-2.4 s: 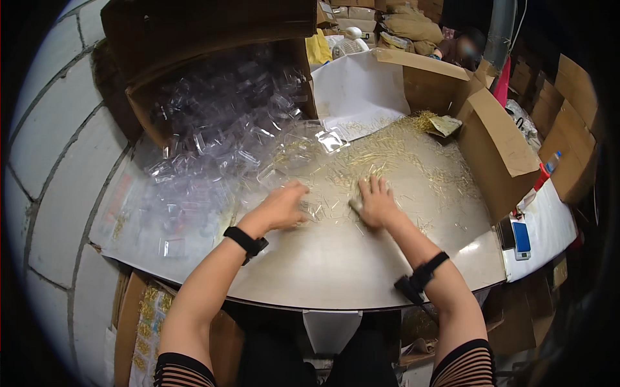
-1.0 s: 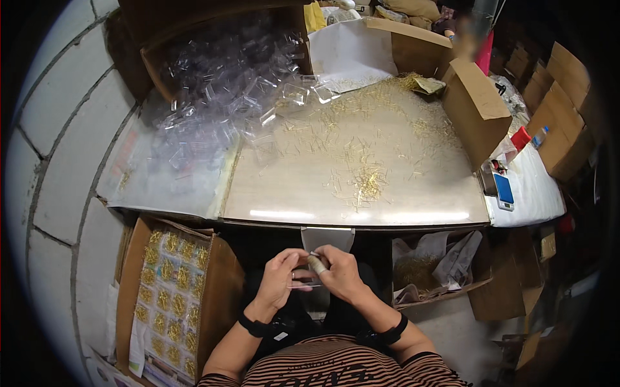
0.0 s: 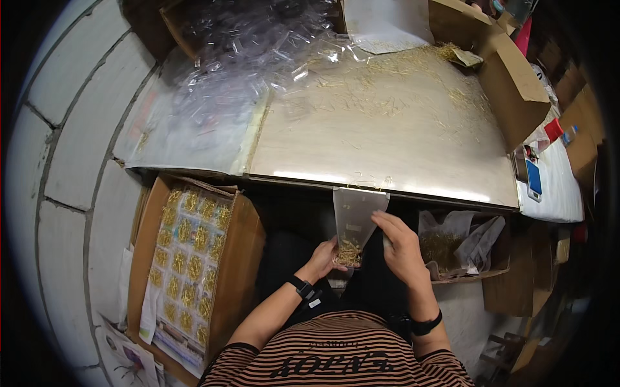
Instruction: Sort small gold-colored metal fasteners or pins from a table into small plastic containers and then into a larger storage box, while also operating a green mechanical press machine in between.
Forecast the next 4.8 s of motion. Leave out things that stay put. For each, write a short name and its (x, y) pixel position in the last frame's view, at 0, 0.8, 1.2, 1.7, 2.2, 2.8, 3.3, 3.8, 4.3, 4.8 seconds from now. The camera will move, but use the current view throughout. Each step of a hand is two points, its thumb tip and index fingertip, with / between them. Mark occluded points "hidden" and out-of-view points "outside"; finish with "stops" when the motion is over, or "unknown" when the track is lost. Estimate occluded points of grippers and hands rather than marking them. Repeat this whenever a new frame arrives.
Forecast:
bunch of gold pins: (349, 253) (344, 262) (343, 261) (345, 262) (349, 259) (338, 267) (344, 267) (348, 262) (349, 258) (355, 267)
left hand: (337, 235)/(354, 241) (341, 253)/(345, 250) (337, 241)/(347, 248) (336, 241)/(348, 247) (341, 240)/(353, 244) (330, 245)/(344, 255) (341, 241)/(354, 249) (340, 237)/(353, 239) (341, 242)/(350, 240) (353, 251)/(360, 249)
right hand: (389, 235)/(378, 218) (385, 111)/(395, 96) (355, 146)/(353, 126) (364, 139)/(368, 122) (357, 191)/(355, 168) (383, 269)/(380, 258) (356, 272)/(353, 245) (347, 276)/(355, 238) (369, 264)/(371, 242) (364, 243)/(360, 240)

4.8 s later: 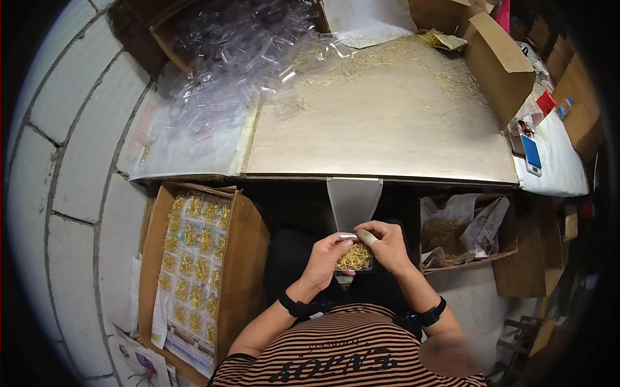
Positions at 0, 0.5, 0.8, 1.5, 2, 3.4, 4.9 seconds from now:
clear plastic container: (354, 255) (347, 250) (347, 245) (325, 255) (152, 287) hidden (163, 281)
clear plastic container: hidden hidden hidden hidden hidden (280, 110) (320, 256)
bunch of gold pins: (354, 256) (347, 251) (347, 245) (223, 277) (151, 287) hidden (163, 281)
bunch of gold pins: hidden hidden hidden hidden hidden (376, 60) (364, 144)
left hand: (349, 241)/(357, 238) (335, 232)/(350, 231) (328, 229)/(345, 229) (301, 234)/(319, 231) (136, 286)/(143, 281) (266, 119)/(258, 115) (311, 243)/(322, 243)
right hand: (360, 232)/(356, 230) (362, 249)/(355, 236) (376, 237)/(374, 217) (311, 261)/(296, 229) (347, 232)/(330, 220) (389, 59)/(399, 53) (368, 130)/(372, 114)

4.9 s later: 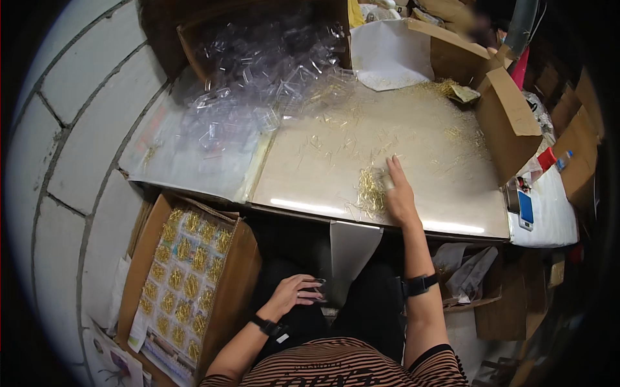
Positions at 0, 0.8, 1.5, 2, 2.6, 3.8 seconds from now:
clear plastic container: (312, 289) (340, 286) (330, 292) (335, 296) (325, 282) (340, 288)
bunch of gold pins: (371, 190) (342, 282) (328, 292) (336, 293) (324, 281) (342, 287)
left hand: (305, 276)/(315, 277) (329, 265)/(343, 270) (320, 278)/(332, 278) (331, 281)/(341, 277) (316, 273)/(324, 267) (331, 270)/(341, 272)
right hand: (377, 177)/(382, 161) (386, 275)/(381, 262) (359, 284)/(351, 277) (349, 299)/(349, 273) (348, 262)/(344, 243) (329, 218)/(326, 197)

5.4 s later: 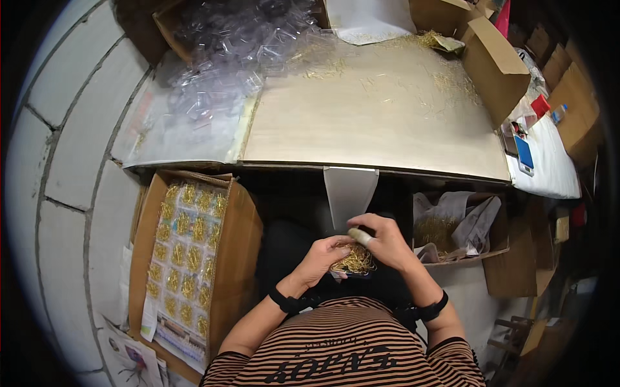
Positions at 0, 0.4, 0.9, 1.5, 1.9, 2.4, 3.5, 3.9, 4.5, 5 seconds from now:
clear plastic container: (353, 261) (347, 258) (343, 252) (344, 251) (341, 247) (341, 252) (339, 239) (340, 234) (338, 243) (332, 236)
bunch of gold pins: (354, 260) (347, 258) (342, 250) (344, 251) (340, 246) (340, 253) (338, 239) (338, 231) (337, 242) (331, 234)
left hand: (349, 249)/(355, 245) (335, 236)/(350, 236) (328, 230)/(342, 229) (329, 233)/(342, 233) (328, 228)/(342, 230) (343, 232)/(348, 228) (317, 225)/(335, 213) (335, 247)/(336, 216) (320, 224)/(337, 226) (314, 221)/(330, 219)
right hand: (356, 232)/(353, 223) (345, 236)/(343, 231) (352, 225)/(343, 214) (349, 228)/(345, 225) (347, 232)/(343, 214) (340, 221)/(348, 200) (341, 207)/(336, 188) (361, 219)/(354, 221) (355, 215)/(350, 225) (352, 231)/(352, 223)

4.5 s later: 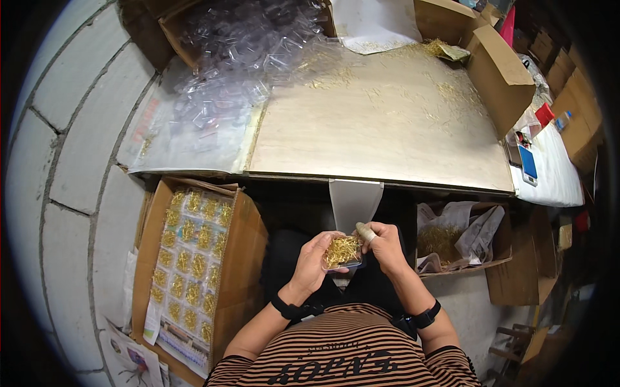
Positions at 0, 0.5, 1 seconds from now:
bunch of gold pins: (341, 252) (335, 244) (328, 248)
right hand: (359, 225)/(354, 235) (357, 242)/(356, 234) (343, 266)/(334, 240)

